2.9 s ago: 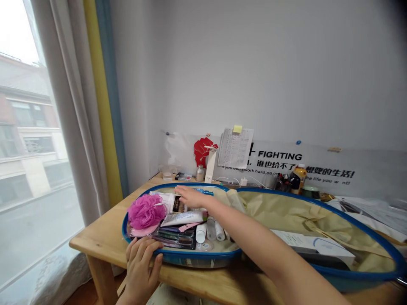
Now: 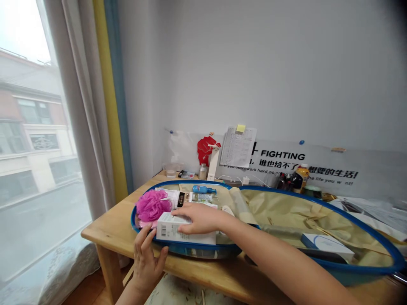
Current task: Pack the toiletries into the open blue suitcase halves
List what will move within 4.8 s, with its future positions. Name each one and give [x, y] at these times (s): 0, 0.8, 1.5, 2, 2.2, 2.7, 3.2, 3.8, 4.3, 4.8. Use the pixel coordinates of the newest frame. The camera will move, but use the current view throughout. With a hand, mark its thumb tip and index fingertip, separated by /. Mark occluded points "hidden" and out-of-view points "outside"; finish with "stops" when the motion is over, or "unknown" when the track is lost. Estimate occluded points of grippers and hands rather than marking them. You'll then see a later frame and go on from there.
long white carton: [184, 231] [174, 221] stops
long black bottle: [319, 255] [319, 255] [288, 242] [316, 226] [259, 210] [196, 214] [189, 213] stops
small white and blue box: [328, 246] [328, 246] [328, 246] [328, 246] [328, 246] [328, 246] [328, 246] [318, 243] [304, 220] [195, 189]
left hand: [162, 243]/[156, 228] [169, 232]/[172, 216] [174, 230]/[178, 221] stops
right hand: [177, 233]/[169, 214] [174, 217]/[168, 201] [292, 260]/[279, 251] [278, 208]/[274, 200] [231, 194]/[227, 189] [175, 211]/[174, 206] [247, 186]/[247, 188] [309, 242]/[318, 241] [300, 220]/[297, 209] [190, 194]/[199, 182]

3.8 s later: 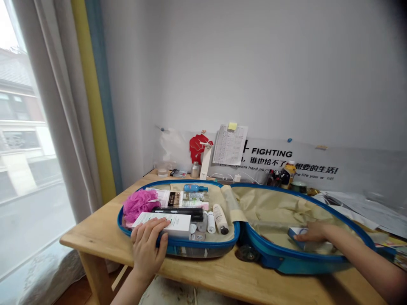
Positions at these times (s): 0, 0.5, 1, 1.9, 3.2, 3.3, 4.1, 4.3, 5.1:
small white and blue box: [303, 236] [291, 216] [184, 188] [169, 199] stops
right hand: [295, 235]/[303, 233] [287, 214]/[284, 204] [181, 193]/[190, 181] [255, 213]/[262, 216] [222, 197]/[217, 198] [220, 199]/[214, 200] [274, 236]/[270, 237] [281, 264]/[277, 255] [270, 256]/[266, 250]

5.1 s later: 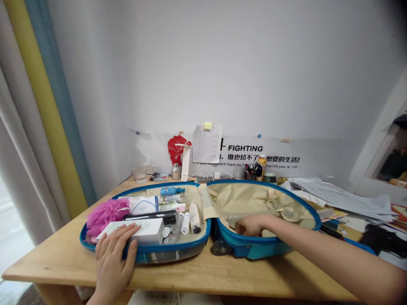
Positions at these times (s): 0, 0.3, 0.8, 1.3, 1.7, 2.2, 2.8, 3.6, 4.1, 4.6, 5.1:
long white carton: [132, 230] [132, 230] [132, 230] [132, 230] [132, 230] [132, 230] [132, 230] [132, 230] [65, 229] [60, 227] [116, 213]
blue suitcase: [212, 220] [212, 220] [212, 220] [212, 220] [212, 220] [212, 220] [199, 223] [153, 221] stops
left hand: [133, 240]/[136, 227] [172, 259]/[179, 246] [183, 249]/[188, 237] [179, 249]/[186, 238] [177, 249]/[184, 238] [176, 249]/[183, 238] [158, 252]/[167, 242] [83, 252]/[99, 238] [47, 229]/[78, 212] [53, 223]/[62, 210] [118, 218]/[121, 195]
right hand: [242, 245]/[241, 240] [230, 240]/[230, 235] [236, 211]/[243, 215] [231, 195]/[230, 200] [196, 195]/[190, 192] [198, 194]/[195, 195] [248, 253]/[252, 246] [186, 254]/[182, 249] [244, 250]/[239, 234] [247, 252]/[242, 234] [248, 251]/[242, 235]

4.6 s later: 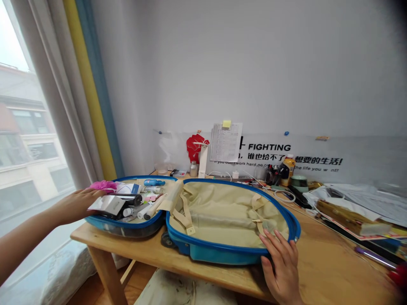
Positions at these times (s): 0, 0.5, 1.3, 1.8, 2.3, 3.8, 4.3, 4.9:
long white carton: [105, 206] [143, 198] [224, 233] [221, 229] stops
long black bottle: [128, 199] [128, 199] [128, 199] [128, 199] [110, 202] [213, 239] [212, 237] [219, 239]
left hand: [100, 202]/[106, 194] [144, 204]/[147, 186] [226, 245]/[227, 223] [226, 237]/[227, 218] [149, 191]/[159, 186] [224, 237]/[224, 228] [216, 226]/[197, 224] [213, 233]/[209, 228]

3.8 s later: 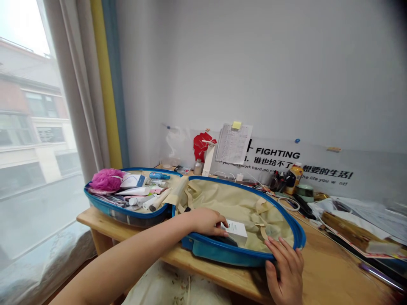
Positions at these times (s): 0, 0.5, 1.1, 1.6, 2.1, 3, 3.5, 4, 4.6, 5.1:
small white and blue box: [132, 180] [132, 180] [132, 180] [132, 180] [136, 181] [249, 196] [265, 234] [263, 238] [258, 238] [258, 238]
left hand: [227, 236]/[227, 228] [220, 225]/[200, 221] [216, 231]/[212, 226] [214, 206]/[213, 205] [134, 185]/[136, 176] [243, 208]/[240, 186] [261, 252]/[260, 222] [263, 250]/[266, 234] [221, 191]/[221, 181] [146, 189]/[144, 186]

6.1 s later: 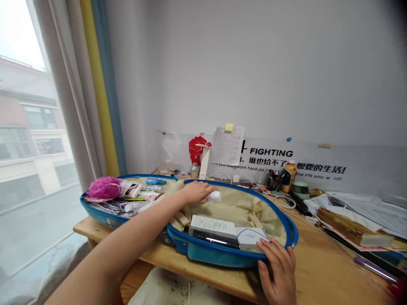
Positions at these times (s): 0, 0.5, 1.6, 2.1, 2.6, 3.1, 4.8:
white toothpaste tube: [210, 196] [211, 196] [234, 215] stops
small blue bottle: [155, 181] [155, 181] [155, 181] [155, 181] [161, 180] [162, 170] [210, 212]
left hand: [206, 200]/[215, 191] [211, 204]/[220, 192] [225, 210]/[222, 207] [198, 180]/[196, 175] [164, 185]/[163, 181] [167, 171]/[165, 167] [209, 206]/[207, 204]

